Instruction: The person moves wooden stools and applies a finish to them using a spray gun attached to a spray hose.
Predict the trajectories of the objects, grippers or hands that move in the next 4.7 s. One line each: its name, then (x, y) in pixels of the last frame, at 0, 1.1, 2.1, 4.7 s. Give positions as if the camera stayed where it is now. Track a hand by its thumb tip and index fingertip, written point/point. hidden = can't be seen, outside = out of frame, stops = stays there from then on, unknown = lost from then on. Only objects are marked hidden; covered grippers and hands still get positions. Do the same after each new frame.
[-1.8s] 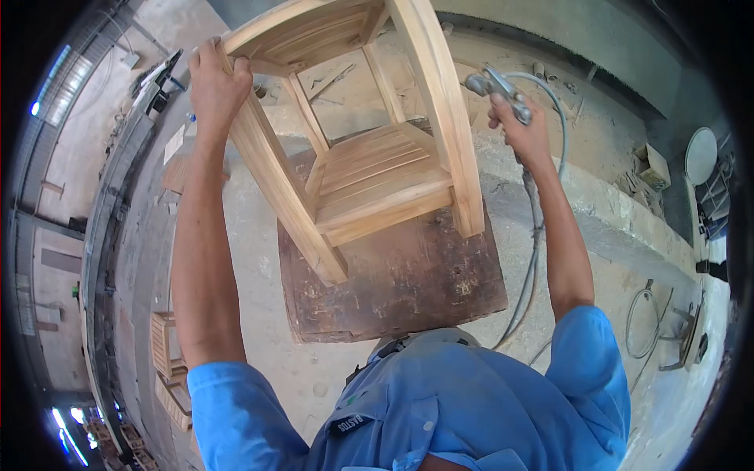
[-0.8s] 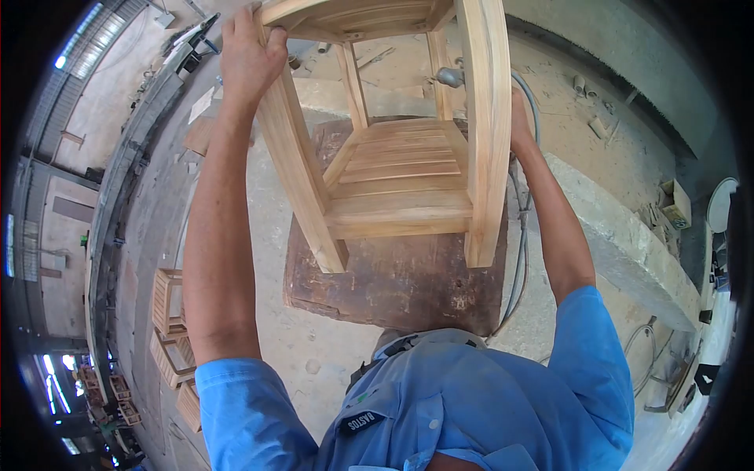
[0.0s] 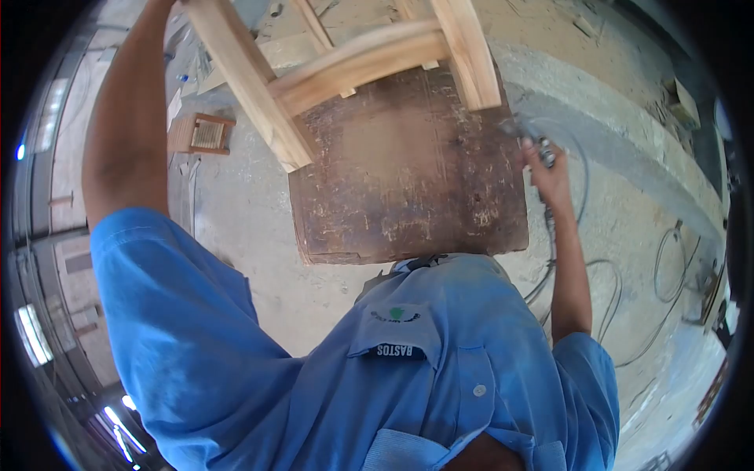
slatted wooden stool: (348, 53) (328, 46) (324, 58) (399, 212)
metal spray gun: (533, 139) (452, 125) (426, 251) (479, 323)
grey spray hose: (549, 265) (528, 201) (528, 273) (556, 299)
right hand: (525, 140)/(522, 153) (427, 135)/(449, 120) (400, 281)/(415, 246) (470, 370)/(480, 341)

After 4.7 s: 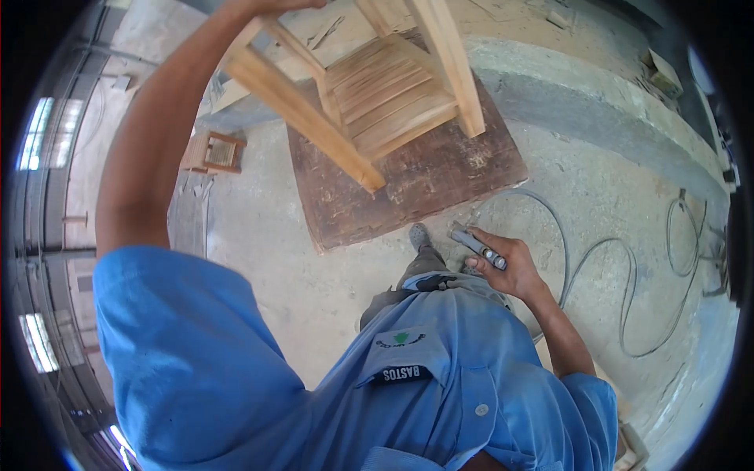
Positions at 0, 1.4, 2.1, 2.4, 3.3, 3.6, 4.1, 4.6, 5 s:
slatted wooden stool: (365, 82) (377, 26) (401, 56) (409, 68) (264, 234) (235, 339) (203, 425) stops
grey spray hose: (563, 247) (648, 63) (593, 40) (593, 40) hidden hidden hidden hidden hidden
left hand: (324, 1)/outside (294, 85)/(268, 84) unknown

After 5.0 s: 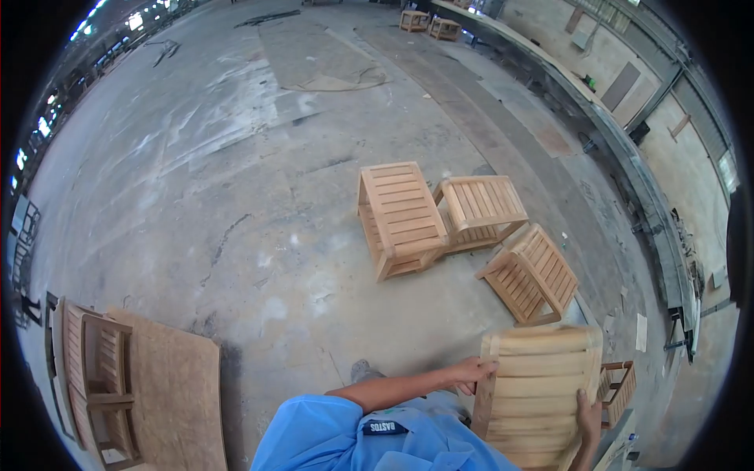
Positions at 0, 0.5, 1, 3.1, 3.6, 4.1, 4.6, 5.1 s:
slatted wooden stool: (538, 394) (512, 328) (490, 305) (484, 354) stops
slatted wooden stool: (97, 356) (97, 356) (97, 356) (97, 356) (98, 368) (100, 382) (139, 411) outside
left hand: (499, 362)/(492, 375) (489, 306)/(479, 320) (462, 284)/(455, 294) unknown
right hand: (584, 391)/(586, 388) (545, 293)/(546, 301) (506, 276)/(510, 283) unknown

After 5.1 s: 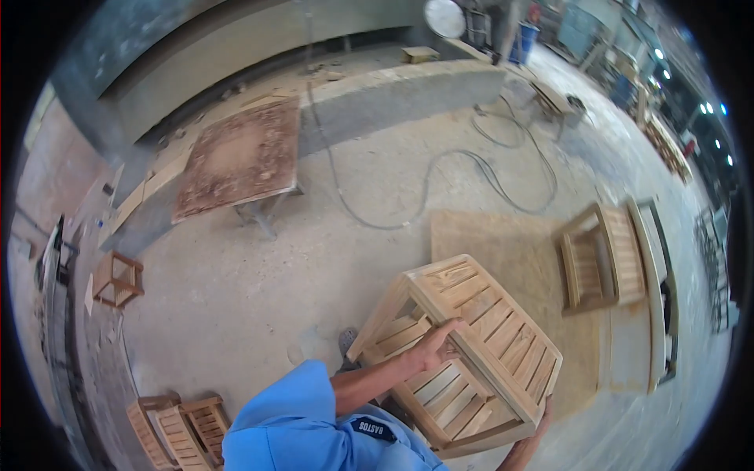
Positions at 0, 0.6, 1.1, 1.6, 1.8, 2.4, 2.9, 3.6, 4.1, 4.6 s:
slatted wooden stool: (459, 353) (228, 114) (199, 95) (206, 91) (216, 94) (221, 88) (226, 69) (232, 91) (220, 94) (223, 95)
metal spray gun: outside outside outside outside outside outside (276, 15) (256, 82) (217, 115) (224, 106)
grey spray hose: (339, 194) (339, 194) (339, 194) (339, 194) (339, 194) (318, 36) (315, 52) (299, 72) (268, 107) (268, 103)
left hand: (458, 322)/(463, 322) (188, 116)/(203, 108) (173, 114)/(179, 111) (182, 120)/(185, 122) (189, 116)/(191, 119) (215, 98)/(217, 107) (197, 75)/(192, 81) (210, 83)/(199, 89) (201, 80)/(191, 88) (199, 83)/(189, 89)
right hand: (551, 395)/(538, 385) (354, 80)/(349, 85) (252, 68)/(254, 69) (254, 63)/(256, 68) (271, 24)/(274, 18) outside outside (255, 79)/(250, 83) (210, 111)/(208, 117) (213, 102)/(210, 106)

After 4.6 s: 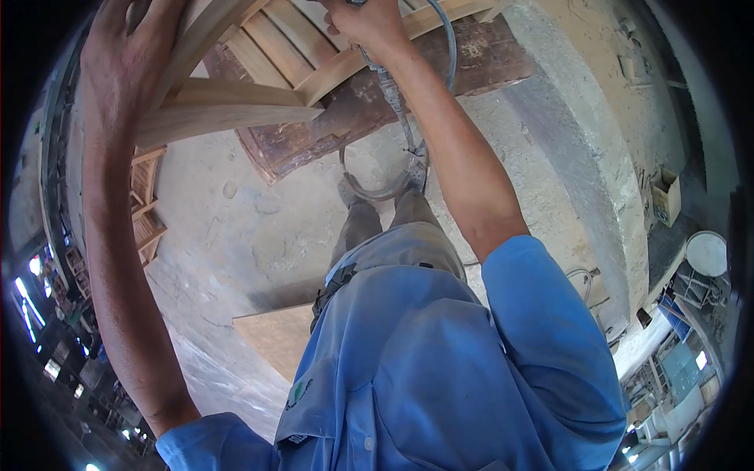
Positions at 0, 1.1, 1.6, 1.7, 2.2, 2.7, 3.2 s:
slatted wooden stool: (295, 59) (364, 37) (395, 60) (392, 57) (398, 65) (389, 69) (398, 69)
metal spray gun: (357, 5) outside (396, 27) (405, 49) (451, 67) (471, 115) (475, 100)
grey spray hose: (406, 177) (458, 194) (488, 207) (496, 210) (517, 232) (538, 258) (533, 238)
brown square turntable: (365, 100) (365, 100) (379, 115) (381, 118) (377, 155) stops
right hand: outside outside (378, 53)/(379, 22) (388, 78)/(387, 36) (434, 106)/(435, 49) (454, 148)/(450, 96) (463, 136)/(455, 90)

